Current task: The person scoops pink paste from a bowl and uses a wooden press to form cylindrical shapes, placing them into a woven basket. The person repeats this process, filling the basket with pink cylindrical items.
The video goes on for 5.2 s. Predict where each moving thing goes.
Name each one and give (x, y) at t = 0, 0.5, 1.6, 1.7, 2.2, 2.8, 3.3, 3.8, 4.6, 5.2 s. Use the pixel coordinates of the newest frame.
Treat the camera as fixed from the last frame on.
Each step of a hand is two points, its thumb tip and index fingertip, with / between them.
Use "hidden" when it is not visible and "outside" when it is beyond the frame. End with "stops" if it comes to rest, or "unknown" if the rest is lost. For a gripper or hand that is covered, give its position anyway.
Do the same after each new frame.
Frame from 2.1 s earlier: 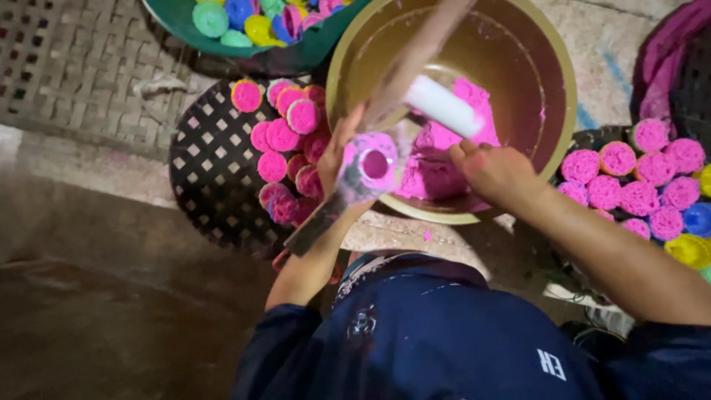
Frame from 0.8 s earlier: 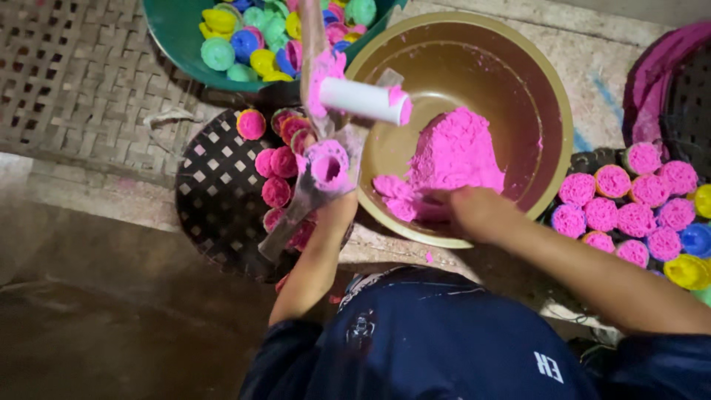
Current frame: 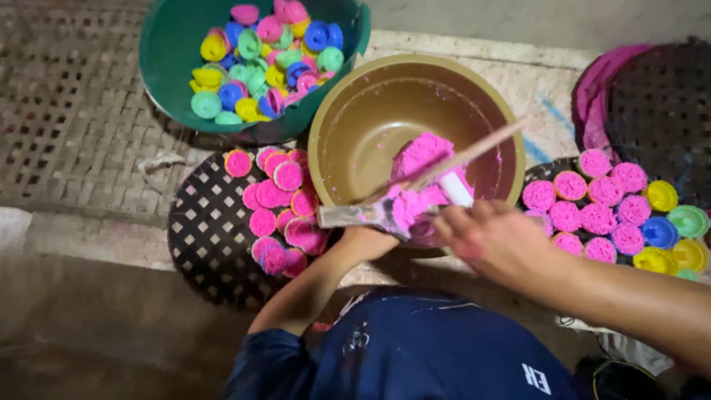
wooden lever press with brass nozzle: (405, 200) (393, 191) (352, 141) (361, 139) (339, 136) (340, 145) (456, 213) (605, 342) outside outside
paste-covered spatula knife: (428, 211) (421, 211) (422, 188) (417, 172) (401, 198) (415, 152) (421, 196) (426, 232) stops
round woven tray of colorful molds: (605, 222) (605, 222) (605, 222) (605, 222) (605, 222) (605, 222) (605, 222) (605, 222) (627, 264) (593, 257)
left hand: (413, 213)/(409, 182) (391, 200)/(392, 169) (357, 161)/(339, 120) (366, 161)/(351, 122) (349, 180)/(347, 165) (345, 198)/(352, 170) (424, 265)/(447, 256) (589, 356)/(600, 316) (574, 324)/(538, 281) (513, 246)/(507, 219)
right hand: (461, 240)/(440, 217) (452, 232)/(442, 213) (436, 215)/(427, 187) (437, 201)/(431, 174) (438, 222)/(427, 198) (441, 181)/(429, 157) (560, 200)/(541, 130) outside outside outside

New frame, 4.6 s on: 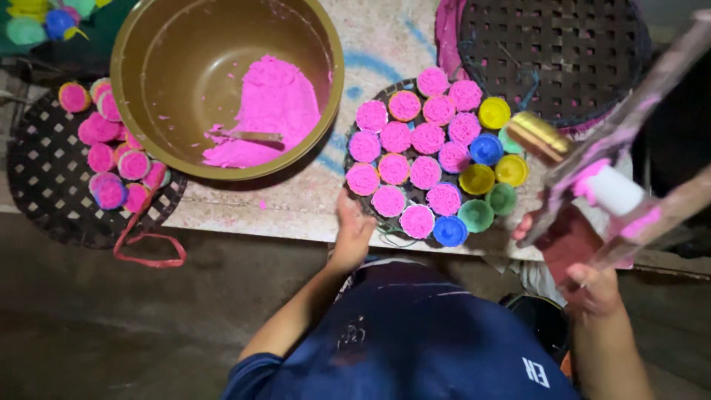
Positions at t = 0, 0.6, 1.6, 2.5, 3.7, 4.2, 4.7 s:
wooden lever press with brass nozzle: (611, 189) (606, 182) (602, 193) (587, 193) (445, 189) (433, 181) (436, 173)
round woven tray of colorful molds: (431, 159) (426, 161) (454, 166) (466, 162) stops
left hand: (374, 215)/(343, 178) (346, 153)/(344, 126) (373, 166)/(373, 140) (403, 223)/(393, 186) (366, 118)/(385, 115) (364, 103)/(380, 114) (371, 96)/(389, 102)
right hand: (577, 273)/(548, 199) (575, 255)/(552, 195) (565, 260)/(553, 204) (550, 260)/(542, 207) (497, 210)/(472, 238) (472, 212)/(463, 222) (474, 205)/(468, 217)

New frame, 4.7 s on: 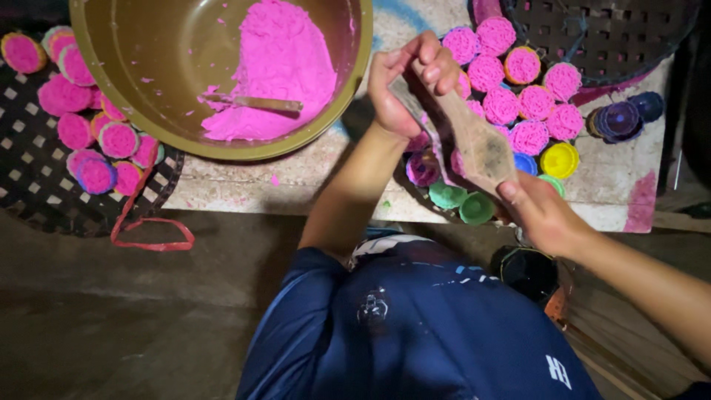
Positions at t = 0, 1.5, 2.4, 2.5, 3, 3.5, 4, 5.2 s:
wooden lever press with brass nozzle: (469, 150) (565, 130) (590, 176) (583, 174) (584, 155) (580, 155) (589, 155) (666, 150)
left hand: (396, 54)/(419, 63) (438, 183)/(442, 164) (552, 96)/(574, 79) (578, 69)/(605, 60) (550, 59)/(548, 75) (549, 58)/(546, 77) (560, 49)/(555, 70) (500, 173)/(548, 136)
right hand: (507, 185)/(493, 193) (591, 185)/(549, 177) (630, 210)/(571, 219) (624, 205)/(572, 224) (626, 185)/(605, 221) (621, 183)/(602, 213) (627, 181)/(609, 211) (687, 198)/(646, 219)

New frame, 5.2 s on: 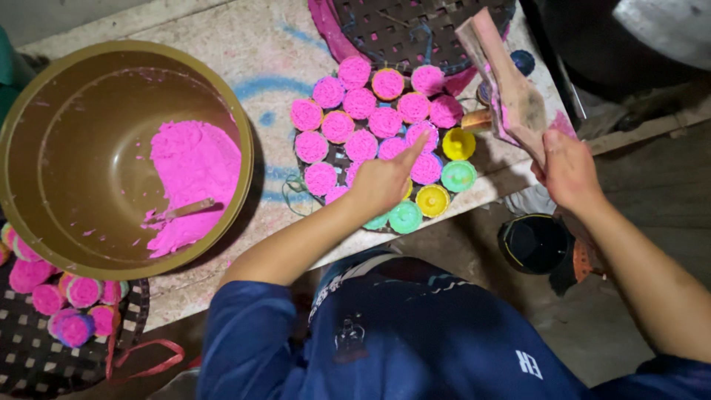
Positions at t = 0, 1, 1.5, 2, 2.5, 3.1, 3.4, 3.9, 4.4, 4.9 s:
wooden lever press with brass nozzle: (511, 102) (271, 323) (175, 208) outside outside outside (144, 173) (143, 151) (136, 151) (193, 128)
paste-covered spatula knife: (183, 210) (183, 210) (183, 210) (193, 226) (216, 151) (285, 210) (318, 128) (307, 139) (330, 125) (336, 141)
left hand: (404, 180)/(420, 135) (246, 285)/(271, 266) (178, 256)/(206, 253) (21, 204)/(30, 199) (51, 180)/(57, 176) (23, 160)/outside (166, 196)/(136, 143) (159, 176)/(149, 133) (146, 148)/(136, 110) (207, 124)/(216, 104)
right hand: (548, 130)/(537, 161) (362, 336)/(348, 326) (208, 121)/(170, 116) (131, 248)/(117, 237) (143, 176)/(158, 173) (208, 240)/(197, 237) (225, 167)/(221, 144) (253, 218)/(196, 164) (282, 222)/(231, 168) (292, 209)/(263, 169)

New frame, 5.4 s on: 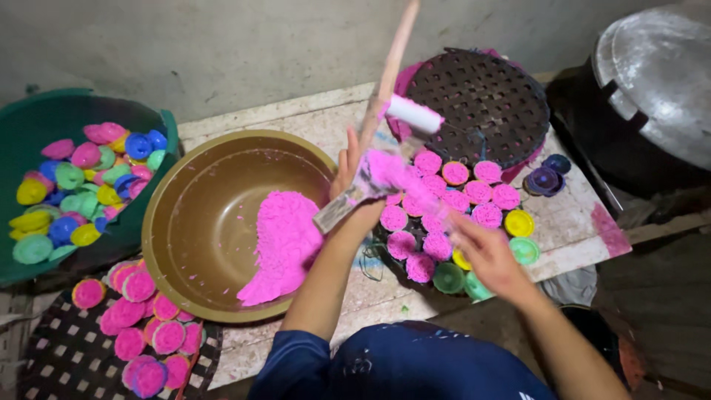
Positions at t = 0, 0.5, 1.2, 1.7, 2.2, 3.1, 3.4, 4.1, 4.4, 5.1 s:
wooden lever press with brass nozzle: (374, 156) (384, 167) (424, 197) (512, 258) (491, 245) (664, 270) (606, 250) (519, 223) (510, 218) (507, 211)
paste-covered spatula knife: (428, 200) (428, 198) (279, 217) stops
left hand: (398, 177)/(347, 131) (391, 172)/(355, 131) (414, 235)/(429, 227) (486, 280)/(494, 258) (499, 282)/(507, 254) (517, 287)/(519, 234) (541, 250)/(521, 193) (458, 166)/(467, 170) (453, 167)/(460, 171) (455, 158)/(461, 163)
right hand: (447, 237)/(443, 211) (449, 224)/(441, 197) (514, 218)/(544, 168) (575, 264)/(639, 202) (512, 272)/(534, 216) (629, 329)/(609, 294) (627, 319)/(571, 290) (562, 247)/(547, 267) (549, 245)/(538, 252) (545, 239)/(536, 252)

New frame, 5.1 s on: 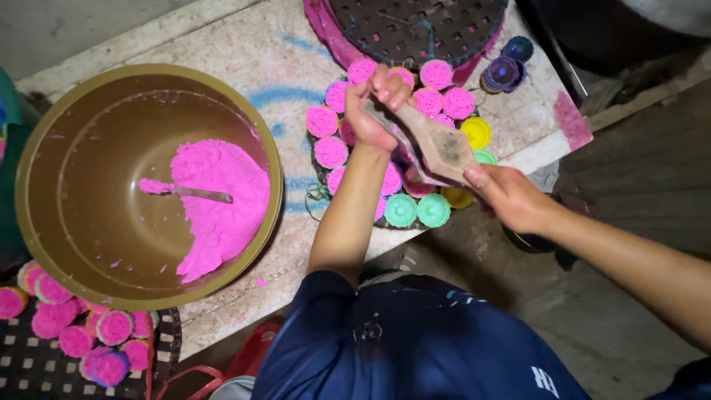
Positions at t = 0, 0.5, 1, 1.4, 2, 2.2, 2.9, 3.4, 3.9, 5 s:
wooden lever press with brass nozzle: (433, 144) (443, 140) (454, 133) (487, 126) (466, 181) (462, 187) (461, 194) (463, 189) (516, 161) (543, 182)
left hand: (365, 87)/(375, 92) (377, 80)/(385, 86) (404, 123)/(424, 144) (408, 190)/(410, 155) (409, 113)/(418, 132) (405, 122)/(410, 140) (409, 132)/(411, 148) (421, 168)/(427, 174) (424, 219)/(424, 207) (393, 217)/(392, 194)
right hand: (475, 172)/(471, 183) (486, 162)/(487, 185) (492, 165)/(490, 185) (525, 164)/(504, 166) (511, 203)/(500, 220) (501, 208)/(493, 220) (499, 214)/(492, 218) (505, 216)/(509, 230) (541, 211)/(506, 213) (543, 231)/(501, 227)

